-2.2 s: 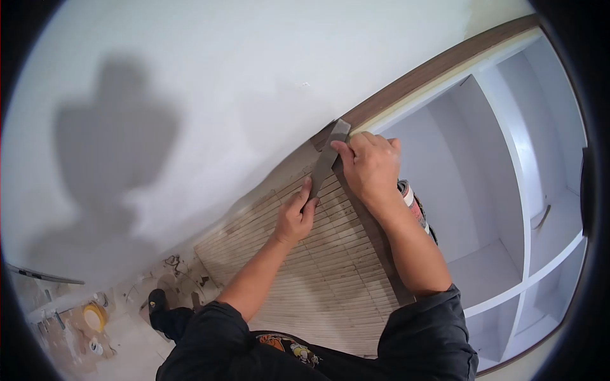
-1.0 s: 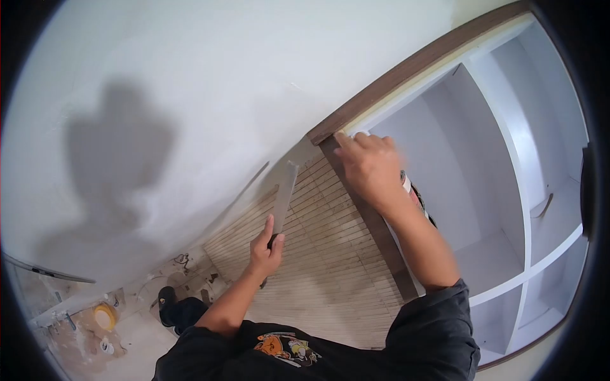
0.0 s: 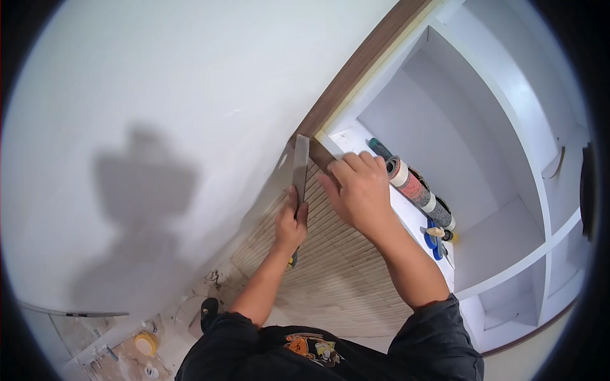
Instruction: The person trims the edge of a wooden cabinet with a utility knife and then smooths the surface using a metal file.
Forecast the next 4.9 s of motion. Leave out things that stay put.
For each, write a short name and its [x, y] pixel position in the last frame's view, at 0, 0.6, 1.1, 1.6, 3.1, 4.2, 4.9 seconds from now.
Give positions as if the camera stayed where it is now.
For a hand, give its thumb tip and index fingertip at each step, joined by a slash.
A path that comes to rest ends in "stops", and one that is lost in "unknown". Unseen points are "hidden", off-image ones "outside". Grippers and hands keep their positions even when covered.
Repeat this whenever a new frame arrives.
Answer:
flat metal file with black and yellow handle: [298, 185] [306, 164] [301, 157] [292, 161] [309, 200] [310, 172] [305, 179]
left hand: [305, 205]/[292, 183] [312, 185]/[302, 163] [306, 177]/[296, 154] [295, 188]/[284, 167] [312, 221]/[304, 202] [313, 201]/[304, 182] [311, 204]/[300, 187]
right hand: [325, 177]/[334, 173] [376, 224]/[387, 202] [379, 221]/[393, 193] [381, 226]/[396, 200] [374, 215]/[390, 193] [316, 134]/[342, 143] [311, 140]/[335, 150]

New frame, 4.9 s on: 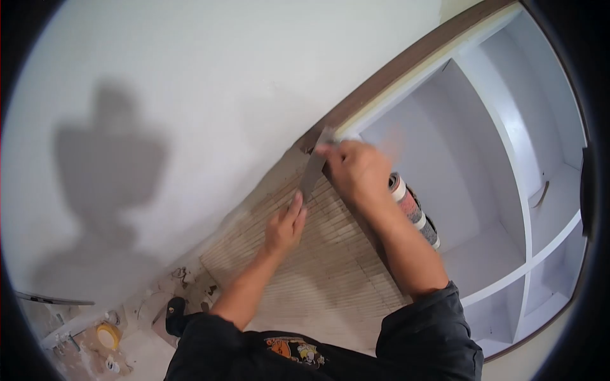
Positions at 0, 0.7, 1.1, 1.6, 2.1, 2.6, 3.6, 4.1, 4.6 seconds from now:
flat metal file with black and yellow handle: [308, 182] [307, 183] [310, 177] [324, 156] [301, 188] [310, 170] [264, 236] [243, 246] [247, 247]
left hand: [307, 210]/[301, 190] [304, 208]/[301, 189] [309, 203]/[305, 181] [318, 192]/[316, 166] [300, 210]/[296, 189] [308, 199]/[304, 176] [262, 264]/[255, 244] [244, 273]/[235, 253] [248, 274]/[240, 253]
right hand: [324, 144]/[345, 157] [321, 146]/[341, 156] [329, 137]/[348, 149] [342, 118]/[363, 137] [315, 157]/[337, 164] [323, 139]/[346, 152] [326, 170]/[330, 128] [317, 205]/[309, 190] [323, 182]/[327, 180]

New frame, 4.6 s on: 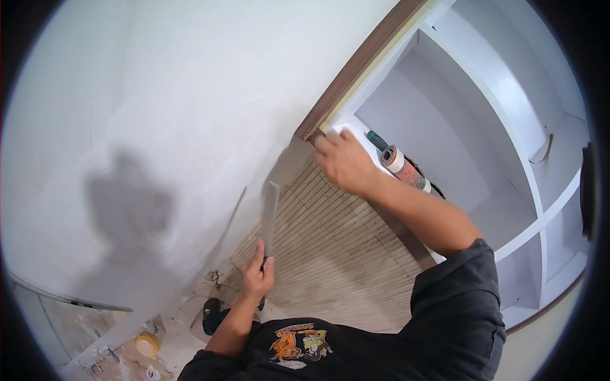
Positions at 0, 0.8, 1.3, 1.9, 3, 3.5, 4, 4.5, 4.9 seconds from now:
flat metal file with black and yellow handle: [267, 233] [266, 234] [258, 242] [297, 180] [395, 200] [413, 166] [302, 185] [360, 161] [392, 178]
left hand: [271, 258]/[261, 240] [268, 259]/[256, 239] [252, 269]/[243, 245] [297, 205]/[285, 178] [339, 159]/[300, 124] [332, 138]/[318, 104] [308, 198]/[289, 166] [375, 169]/[365, 144] [364, 142]/[364, 150]
right hand: [323, 164]/[327, 162] [317, 149]/[311, 143] [358, 127]/[360, 128] [349, 167]/[357, 158] [431, 227]/[429, 207] [435, 196]/[430, 169] [306, 250]/[314, 228] [355, 216]/[375, 177] [398, 202]/[410, 158]

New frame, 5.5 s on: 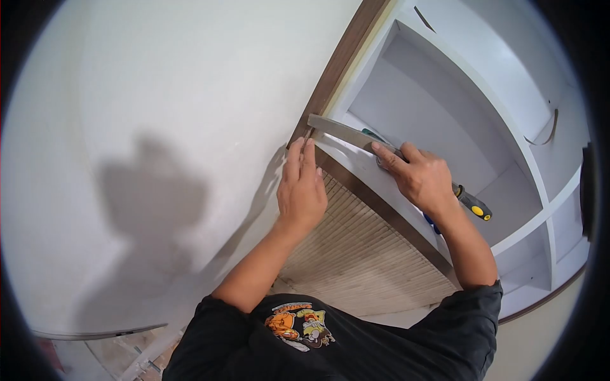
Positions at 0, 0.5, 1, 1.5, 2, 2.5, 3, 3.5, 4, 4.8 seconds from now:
flat metal file with black and yellow handle: [376, 147] [372, 137] [366, 144] [368, 149] [368, 148] [370, 145] [372, 142] [359, 144] [363, 150] [361, 152]
left hand: [315, 168]/[306, 139] [309, 163]/[310, 122] [312, 169]/[310, 130] [325, 177]/[323, 136] [324, 176]/[323, 136] [329, 175]/[326, 136] [329, 173]/[327, 129] [320, 176]/[315, 135] [324, 181]/[319, 140] [320, 181]/[317, 139]
right hand: [393, 165]/[375, 145] [391, 155]/[371, 136] [387, 158]/[369, 140] [386, 161]/[370, 144] [385, 162]/[369, 147] [385, 166]/[372, 149] [387, 162]/[374, 146] [377, 161]/[361, 144] [380, 164]/[365, 148] [378, 167]/[361, 152]

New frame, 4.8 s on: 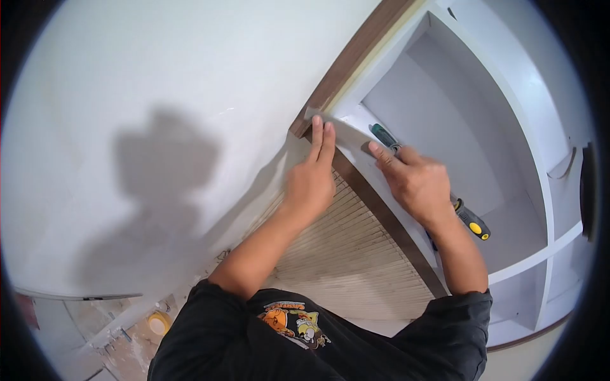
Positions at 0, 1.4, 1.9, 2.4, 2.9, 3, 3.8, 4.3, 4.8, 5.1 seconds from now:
flat metal file with black and yellow handle: [370, 146] [387, 127] [382, 135] [382, 142] [380, 147] [380, 131] [375, 135] [372, 148] [369, 149] [367, 151]
left hand: [321, 170]/[325, 124] [329, 140]/[347, 93] [325, 144]/[340, 99] [326, 153]/[344, 108] [326, 151]/[340, 107] [325, 146]/[339, 102] [324, 161]/[333, 116] [320, 161]/[328, 117] [319, 167]/[325, 122] [319, 169]/[325, 124]
right hand: [385, 165]/[369, 145] [396, 157]/[389, 130] [395, 163]/[386, 140] [394, 155]/[387, 132] [388, 164]/[380, 142] [390, 159]/[381, 136] [391, 160]/[380, 138] [382, 162]/[373, 141] [383, 168]/[369, 149] [382, 168]/[370, 148]

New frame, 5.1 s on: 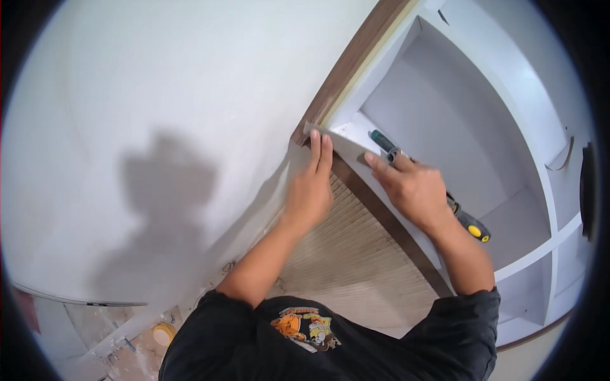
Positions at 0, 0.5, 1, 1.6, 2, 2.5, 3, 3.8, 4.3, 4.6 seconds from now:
flat metal file with black and yellow handle: [366, 156] [372, 142] [370, 142] [371, 143] [403, 137] [417, 154] [407, 157] [373, 166] [371, 149] [373, 149]
left hand: [320, 176]/[324, 131] [324, 168]/[328, 123] [321, 166]/[325, 122] [322, 170]/[327, 123] [316, 161]/[308, 129] [316, 131]/[314, 132] [301, 177]/[294, 177] [323, 178]/[332, 145] [324, 170]/[333, 132] [326, 171]/[336, 133]
right hand: [382, 172]/[369, 152] [389, 168]/[373, 149] [386, 167]/[374, 146] [385, 166]/[373, 143] [412, 163]/[409, 139] [421, 179]/[422, 153] [414, 183]/[412, 158] [389, 184]/[377, 160] [387, 168]/[376, 147] [389, 170]/[380, 151]

